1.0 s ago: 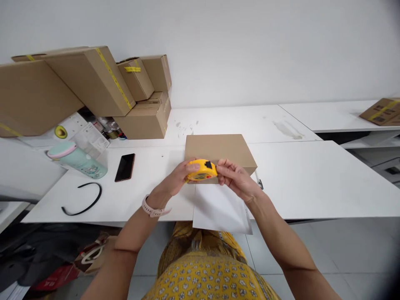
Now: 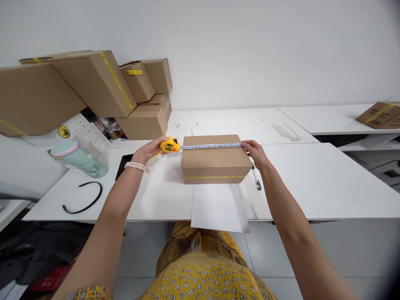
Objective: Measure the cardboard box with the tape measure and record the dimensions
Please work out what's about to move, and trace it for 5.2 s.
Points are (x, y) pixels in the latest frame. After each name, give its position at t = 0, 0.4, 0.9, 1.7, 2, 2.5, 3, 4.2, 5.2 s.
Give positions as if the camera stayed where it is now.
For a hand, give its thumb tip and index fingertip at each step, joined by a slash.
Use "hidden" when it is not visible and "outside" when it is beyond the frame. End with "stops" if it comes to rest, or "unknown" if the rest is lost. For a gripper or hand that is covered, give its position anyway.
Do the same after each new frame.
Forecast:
yellow tape measure: (170, 146) (172, 146) (172, 146) (201, 210) (229, 194) (228, 199) (220, 198) (206, 218) (223, 231)
left hand: (171, 140)/(174, 144) (173, 140)/(178, 143) (173, 140)/(179, 144) (205, 205)/(214, 193) (239, 190)/(233, 187) (237, 189)/(232, 190) (225, 192)/(226, 190) (207, 220)/(207, 193) (230, 236)/(228, 214)
right hand: (240, 145)/(242, 145) (239, 145)/(240, 149) (239, 145)/(241, 151) (232, 133)/(232, 136) (218, 134)/(222, 136) (215, 139)/(218, 140) (222, 129)/(221, 127) (242, 139)/(235, 140) (238, 143)/(223, 137)

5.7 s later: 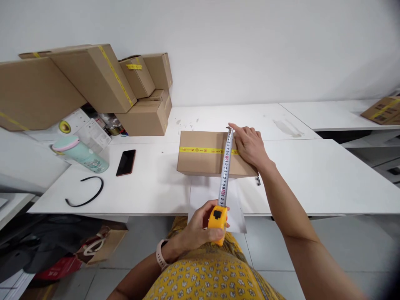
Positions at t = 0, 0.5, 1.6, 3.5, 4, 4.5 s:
yellow tape measure: (217, 223) (171, 204) (185, 223) hidden (159, 171) (159, 171)
cardboard box with yellow tape stripe: (216, 154) (216, 169) (196, 161) (196, 161) (214, 165) (224, 170)
white sheet of paper: (216, 198) (216, 198) (216, 198) (214, 203) (231, 193) (258, 175)
black and clear pen: (258, 180) (258, 180) (258, 180) (235, 177) (260, 164) (322, 134)
left hand: (226, 236)/(227, 209) (172, 207)/(171, 188) (186, 242)/(199, 201) (165, 165)/(167, 155) (196, 180)/(197, 169) (179, 168)/(177, 156)
right hand: (238, 136)/(228, 126) (241, 156)/(247, 144) (273, 174)/(263, 177) (232, 175)/(235, 183) unknown

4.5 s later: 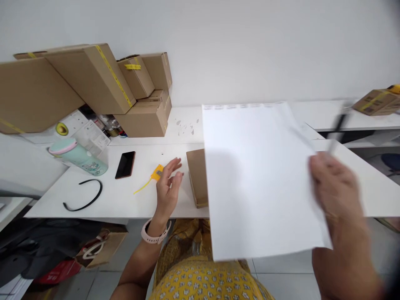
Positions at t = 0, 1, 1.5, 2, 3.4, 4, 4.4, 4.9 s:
white sheet of paper: (262, 179) (234, 180) (231, 178) (232, 195) (237, 200) stops
black and clear pen: (336, 137) (305, 143) (244, 131) (254, 139) (263, 136) stops
left hand: (180, 172)/(178, 159) (221, 204)/(221, 171) (218, 202)/(220, 173) (266, 190)/(244, 165) (262, 179)/(247, 158) stops
right hand: (291, 160)/(292, 167) (326, 143)/(295, 134) (254, 116)/(232, 127) (249, 126)/(241, 136) (242, 142)/(247, 146) stops

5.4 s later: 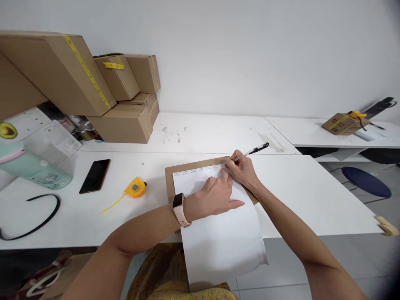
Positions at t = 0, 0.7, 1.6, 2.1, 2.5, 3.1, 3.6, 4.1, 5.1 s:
white sheet of paper: (220, 223) (218, 225) (219, 227) (219, 227) (218, 228) (218, 236) hidden (300, 207) (249, 240)
black and clear pen: (248, 154) (248, 153) (250, 152) (250, 152) (250, 151) (261, 155) (277, 244) (342, 229) hidden
left hand: (244, 203)/(229, 179) (244, 203)/(231, 179) (244, 203)/(231, 179) (244, 203)/(232, 179) (244, 203)/(229, 180) (244, 203)/(229, 179) (242, 203)/(231, 181) (193, 231)/(198, 202) (136, 195)/(130, 181)
right hand: (227, 161)/(232, 164) (228, 160)/(232, 163) (229, 160)/(233, 163) (230, 160)/(234, 163) (230, 159)/(233, 162) (236, 154)/(239, 158) (255, 214)/(264, 221) (314, 205)/(329, 212) (250, 202)/(247, 188)

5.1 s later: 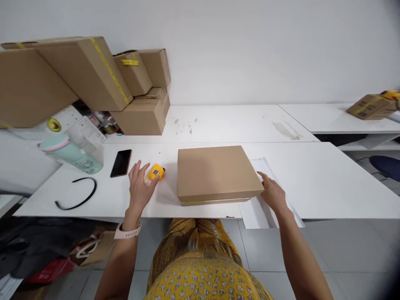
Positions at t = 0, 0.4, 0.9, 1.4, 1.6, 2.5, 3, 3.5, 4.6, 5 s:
yellow tape measure: (156, 172) (157, 173) (157, 172) (192, 195) (195, 191) (156, 168) (156, 165) (155, 171) (220, 211) (224, 213)
left hand: (158, 175)/(152, 165) (160, 178)/(155, 167) (162, 171)/(158, 167) (189, 192)/(199, 189) (191, 187)/(201, 187) (154, 161)/(158, 164) (154, 157)/(159, 162) (153, 167)/(163, 165) (226, 208)/(224, 202) (230, 213)/(225, 203)
right hand: (262, 185)/(258, 173) (269, 187)/(266, 180) (263, 179)/(260, 172) (214, 189)/(214, 206) (211, 187)/(215, 201) (244, 160)/(248, 170) (239, 161)/(243, 171) (240, 160)/(246, 169) (207, 145)/(212, 150) (206, 147)/(215, 150)

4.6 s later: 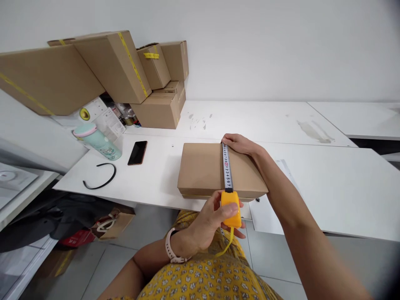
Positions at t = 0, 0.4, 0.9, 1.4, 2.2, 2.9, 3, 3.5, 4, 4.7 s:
yellow tape measure: (231, 208) (235, 210) (186, 208) (161, 180) (215, 210) (220, 207) (220, 206) (212, 213) (211, 226) (165, 171)
cardboard box with yellow tape stripe: (219, 171) (219, 171) (219, 171) (218, 175) (218, 155) (219, 153) (219, 153) (217, 148) stops
black and clear pen: (258, 198) (258, 198) (258, 198) (258, 198) (258, 198) (258, 198) (258, 198) (258, 198) (258, 198) (263, 186)
left hand: (240, 205)/(236, 200) (243, 211)/(237, 201) (189, 214)/(193, 189) (163, 182)/(167, 168) (223, 217)/(223, 195) (228, 217)/(224, 194) (228, 217)/(225, 194) (218, 225)/(218, 198) (217, 246)/(220, 210) (169, 177)/(160, 160)
right hand: (222, 141)/(227, 146) (220, 142)/(230, 146) (272, 135)/(263, 143) (253, 169)/(254, 158) (241, 136)/(235, 134) (240, 136)/(226, 130) (241, 136)/(226, 130) (235, 124)/(228, 123) (245, 170)/(241, 163) (259, 182)/(266, 178)

